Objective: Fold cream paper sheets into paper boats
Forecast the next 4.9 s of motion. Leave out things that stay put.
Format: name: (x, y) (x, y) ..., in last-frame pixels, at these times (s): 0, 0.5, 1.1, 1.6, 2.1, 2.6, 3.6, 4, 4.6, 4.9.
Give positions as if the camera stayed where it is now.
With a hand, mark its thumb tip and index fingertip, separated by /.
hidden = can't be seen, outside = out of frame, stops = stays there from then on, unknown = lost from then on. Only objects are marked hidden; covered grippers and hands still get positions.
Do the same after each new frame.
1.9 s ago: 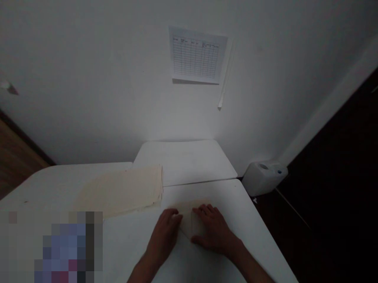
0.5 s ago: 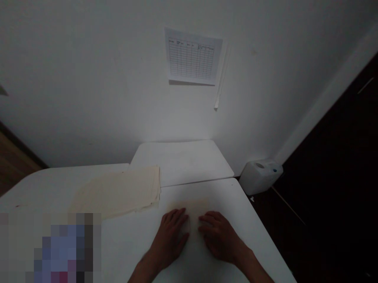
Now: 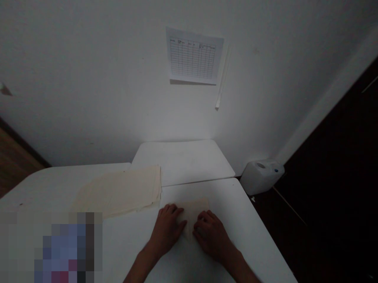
left hand: (183, 222)/(185, 212) (182, 214)/(181, 215) (182, 214)/(182, 216) (182, 214)/(182, 216) (182, 214)/(182, 216) (182, 214)/(182, 215) (183, 213)/(183, 214) (183, 214)/(183, 214) (178, 232)/(186, 227) (178, 250)/(192, 241)
right hand: (196, 231)/(195, 230) (196, 231)/(195, 232) (193, 231)/(192, 233) (192, 242)/(188, 241) (190, 240)/(188, 240) (191, 242)/(188, 239) (193, 245)/(189, 224) (193, 245)/(188, 216) stops

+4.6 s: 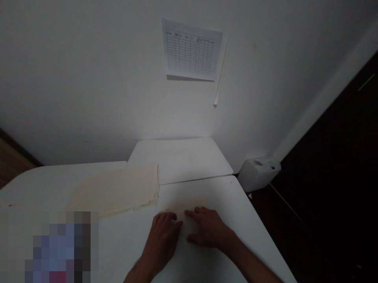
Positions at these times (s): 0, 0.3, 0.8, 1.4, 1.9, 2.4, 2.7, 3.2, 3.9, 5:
left hand: (176, 230)/(184, 225) (176, 247)/(190, 238) (172, 245)/(185, 236) (175, 246)/(187, 236) (183, 233)/(184, 236) (181, 234)/(185, 235) (180, 234)/(184, 234) (181, 234)/(184, 236) (170, 218)/(166, 221) (173, 248)/(188, 238)

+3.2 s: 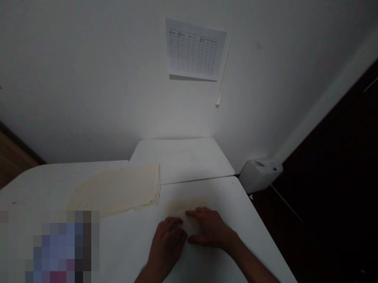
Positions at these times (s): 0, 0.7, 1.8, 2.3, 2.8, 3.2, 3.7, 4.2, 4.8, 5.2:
left hand: (182, 235)/(185, 237) (171, 218)/(167, 221) (174, 249)/(189, 239) (161, 229)/(169, 220) (176, 229)/(181, 225) (184, 234)/(182, 224) (187, 242)/(184, 218) (186, 232)/(187, 216) (186, 238)/(192, 226) (185, 238)/(191, 226)
right hand: (191, 245)/(187, 213) (190, 245)/(187, 213) (189, 243)/(187, 213) (190, 245)/(187, 213) (191, 245)/(187, 212) (196, 243)/(188, 213) (208, 219)/(202, 207) (210, 216)/(212, 195) (211, 229)/(204, 231) (208, 229)/(201, 229)

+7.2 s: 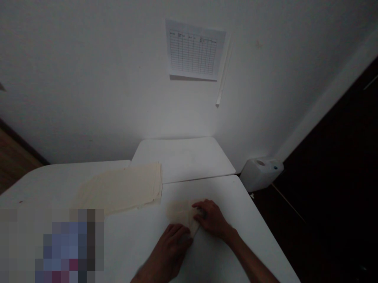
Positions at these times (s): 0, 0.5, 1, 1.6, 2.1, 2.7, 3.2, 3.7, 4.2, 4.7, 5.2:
left hand: (183, 248)/(195, 245) (180, 251)/(194, 245) (179, 253)/(192, 246) (180, 251)/(195, 244) (190, 231)/(192, 238) (187, 236)/(192, 236) (187, 237)/(194, 233) (187, 235)/(194, 236) (187, 237)/(193, 234) stops
right hand: (197, 218)/(193, 207) (197, 217)/(193, 207) (197, 217)/(194, 207) (197, 217)/(193, 207) (197, 217)/(194, 205) (195, 216)/(192, 203) (194, 215)/(192, 203) (193, 214)/(192, 203) (196, 211)/(195, 204) (204, 236)/(195, 233) (204, 244)/(192, 239)

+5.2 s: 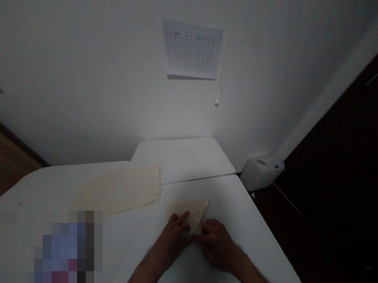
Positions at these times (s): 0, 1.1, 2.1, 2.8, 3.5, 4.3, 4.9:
left hand: (187, 239)/(190, 235) (186, 239)/(190, 235) (186, 237)/(190, 238) (178, 216)/(184, 211) (176, 216)/(178, 213) (181, 217)/(181, 218) (181, 217)/(183, 219)
right hand: (203, 246)/(191, 241) (213, 215)/(209, 211) (212, 216)/(207, 208) (194, 213)/(191, 200) (195, 214)/(195, 206) (193, 214)/(194, 212) (192, 213)/(189, 213)

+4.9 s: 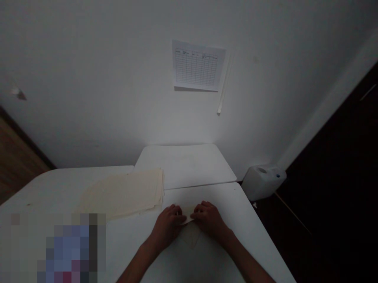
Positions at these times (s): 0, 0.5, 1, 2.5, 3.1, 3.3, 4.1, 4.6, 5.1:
left hand: (183, 223)/(185, 225) (184, 228)/(188, 223) (180, 233)/(186, 225) (177, 245)/(179, 226) (182, 247)/(179, 221) (181, 248)/(178, 221) (169, 242)/(164, 224) (173, 221)/(176, 208) (172, 225)/(173, 223)
right hand: (194, 219)/(191, 219) (197, 228)/(190, 220) (194, 223)/(191, 221) (193, 227)/(186, 218) (204, 224)/(198, 215) (210, 223)/(204, 214) (210, 218)/(207, 214) (197, 220)/(193, 206) (197, 224)/(199, 217)

